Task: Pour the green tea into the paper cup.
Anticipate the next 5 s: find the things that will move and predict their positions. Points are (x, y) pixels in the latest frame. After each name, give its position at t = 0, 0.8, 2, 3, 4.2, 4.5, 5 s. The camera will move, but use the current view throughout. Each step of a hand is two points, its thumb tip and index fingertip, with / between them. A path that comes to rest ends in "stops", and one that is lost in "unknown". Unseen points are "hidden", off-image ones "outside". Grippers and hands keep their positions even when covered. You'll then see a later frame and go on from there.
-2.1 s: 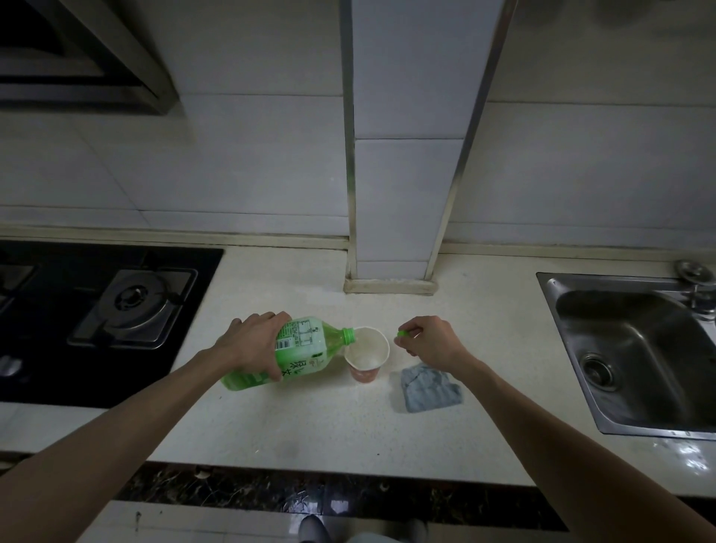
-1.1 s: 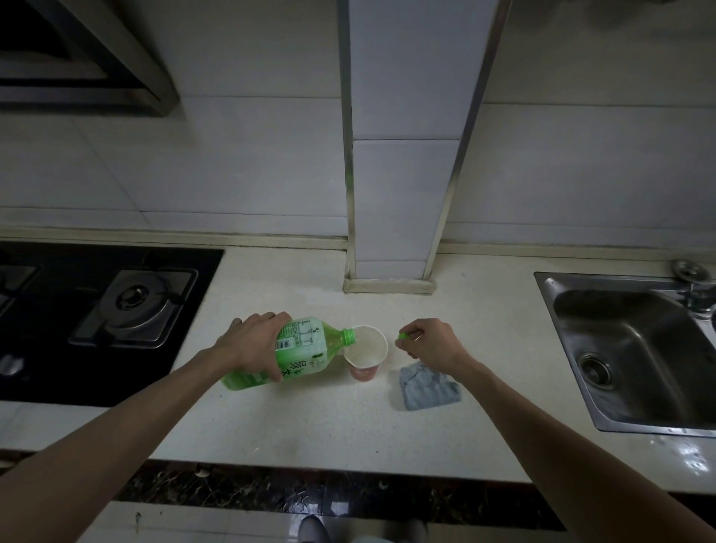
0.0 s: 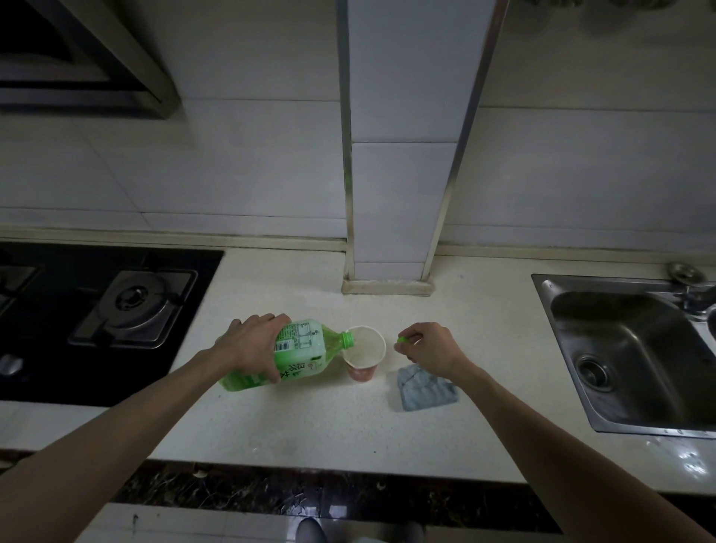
green tea bottle: (288, 354) (287, 354) (293, 349) (278, 349) (270, 337) (268, 329) (259, 321)
green bottle cap: (402, 340) (399, 339) (370, 323) (328, 306) (316, 297) (317, 299) (309, 286)
left hand: (282, 377)/(289, 327) (283, 378)/(289, 327) (291, 377)/(293, 326) (281, 381)/(279, 327) (268, 370)/(274, 313) (267, 360)/(269, 306) (263, 355)/(266, 299)
right hand: (397, 344)/(401, 337) (394, 344)/(398, 338) (369, 333)/(369, 317) (332, 292)/(358, 335) (305, 277)/(333, 299) (310, 274)/(333, 302) (307, 262)/(326, 283)

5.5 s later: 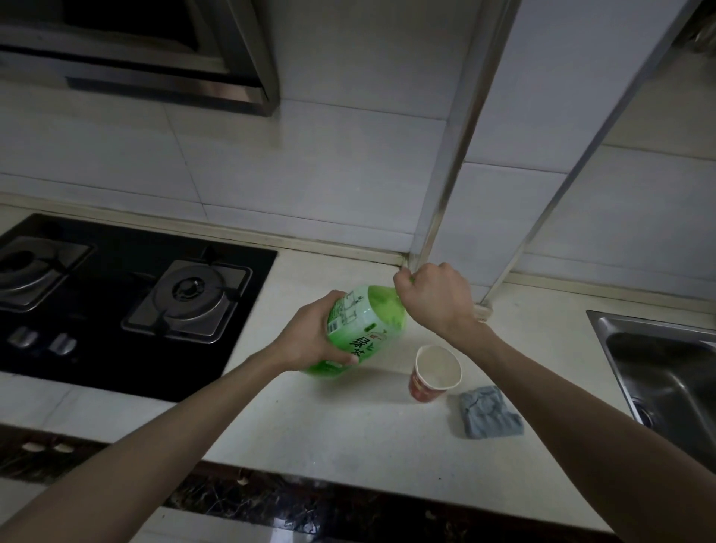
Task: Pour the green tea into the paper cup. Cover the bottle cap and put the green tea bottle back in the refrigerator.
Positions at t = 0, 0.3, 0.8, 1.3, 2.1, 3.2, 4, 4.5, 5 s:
green tea bottle: (355, 329) (355, 329) (359, 331) (324, 304) (93, 455) hidden hidden hidden hidden
green bottle cap: (415, 286) (413, 276) (371, 251) (329, 225) outside hidden hidden hidden hidden
left hand: (358, 364)/(354, 305) (359, 364)/(357, 305) (365, 364)/(350, 309) (352, 326)/(299, 288) (164, 449)/(37, 463) unknown
right hand: (408, 263)/(424, 295) (402, 260)/(429, 293) (408, 269)/(420, 292) (366, 279)/(356, 265) (183, 422)/(144, 388) unknown

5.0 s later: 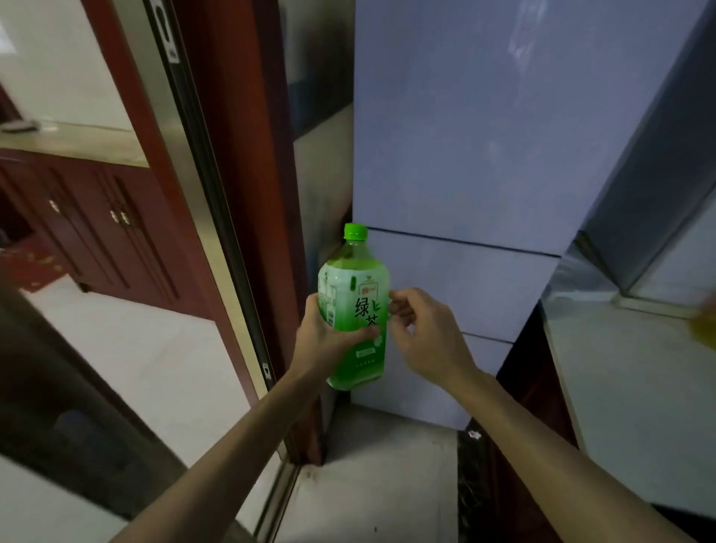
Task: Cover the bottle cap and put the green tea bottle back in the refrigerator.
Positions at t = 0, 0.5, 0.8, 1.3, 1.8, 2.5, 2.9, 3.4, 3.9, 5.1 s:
green tea bottle: (354, 313) (379, 222) (365, 201) (339, 190) (338, 195) (342, 239) (346, 253) (357, 271) (385, 288) (480, 199)
green bottle cap: (356, 231) (379, 149) (364, 137) (328, 136) (326, 141) (326, 182) (335, 182) (353, 191) (396, 194) (507, 113)
upper refrigerator door: (503, 123) (503, 123) (503, 123) (503, 123) (449, 110) (459, 131) (477, 156) (519, 155) (641, 148) (713, 159)
left hand: (381, 333)/(341, 300) (397, 238)/(357, 223) (383, 214)/(348, 205) (358, 205)/(334, 197) (356, 205)/(326, 201) (360, 252)/(324, 244) (364, 272)/(323, 253) (375, 298)/(341, 267) (412, 318)/(381, 276) (491, 230)/(474, 204)
right hand: (392, 314)/(388, 297) (403, 224)/(399, 213) (389, 205)/(385, 196) (357, 174)/(349, 168) (356, 188)/(362, 182) (359, 214)/(355, 205) (373, 259)/(378, 254) (398, 290)/(395, 277) (465, 300)/(465, 295) (517, 217)/(511, 191)

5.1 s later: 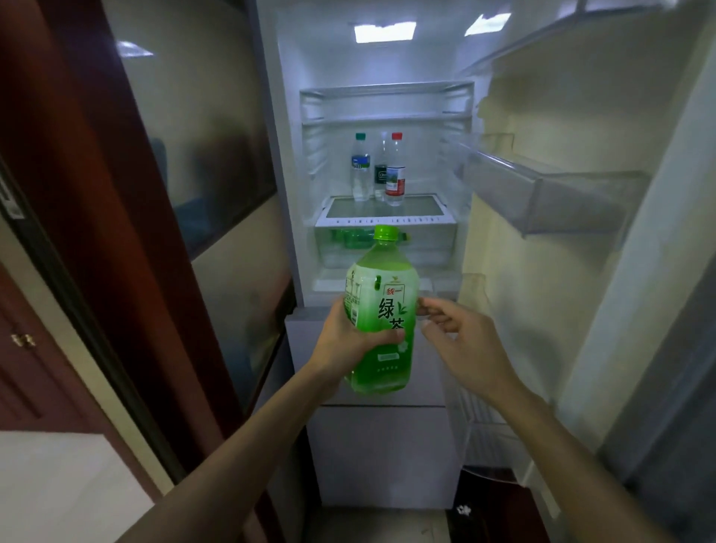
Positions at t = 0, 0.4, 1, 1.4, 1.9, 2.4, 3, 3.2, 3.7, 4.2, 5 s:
green tea bottle: (381, 316) (396, 274) (387, 220) (399, 197) (423, 168) (427, 179) (431, 175) (435, 174) (431, 179) stops
green bottle cap: (386, 233) (404, 199) (382, 164) (396, 146) (428, 124) (430, 140) stops
left hand: (402, 340)/(384, 310) (417, 294)/(389, 267) (401, 229)/(379, 215) (408, 207)/(391, 195) (433, 179)/(411, 165) (437, 191)/(418, 179) (429, 185)/(419, 181) (430, 187)/(416, 180) (436, 203)/(423, 201) (395, 229)/(392, 229) (365, 328)/(351, 326)
right hand: (425, 324)/(414, 298) (427, 282)/(414, 260) (401, 214)/(395, 207) (408, 190)/(405, 187) (434, 175)/(434, 166) (431, 182)/(430, 178) (434, 186)/(432, 190) (434, 186)/(435, 189) (431, 189)/(429, 187) (431, 219)/(432, 223) (414, 318)/(420, 314)

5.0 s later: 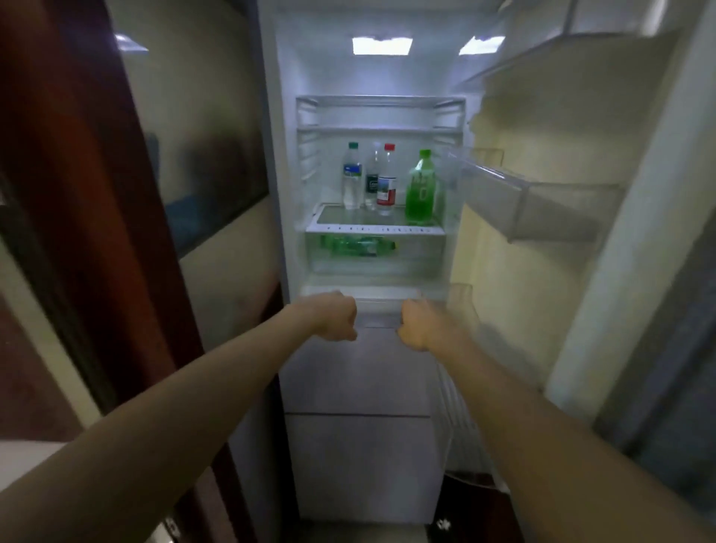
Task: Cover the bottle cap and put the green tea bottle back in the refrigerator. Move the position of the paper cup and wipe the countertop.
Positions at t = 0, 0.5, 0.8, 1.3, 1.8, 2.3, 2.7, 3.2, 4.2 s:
upper refrigerator door: (571, 218) (571, 218) (571, 218) (571, 218) (491, 218) (407, 206) (404, 200) (394, 166) (369, 167)
left hand: (355, 333)/(341, 330) (356, 399)/(332, 394) (389, 435)/(362, 424) outside/(379, 517) (318, 542)/(306, 521) (283, 431)/(278, 416) (253, 400)/(251, 377) (270, 327)/(258, 307) (305, 298)/(304, 286)
right hand: (404, 324)/(410, 320) (420, 380)/(439, 394) (476, 424)/(485, 433) outside (542, 412)/(569, 399) (310, 319)/(340, 310) (263, 287)/(285, 272) (307, 275)/(305, 239) (331, 261)/(332, 245)

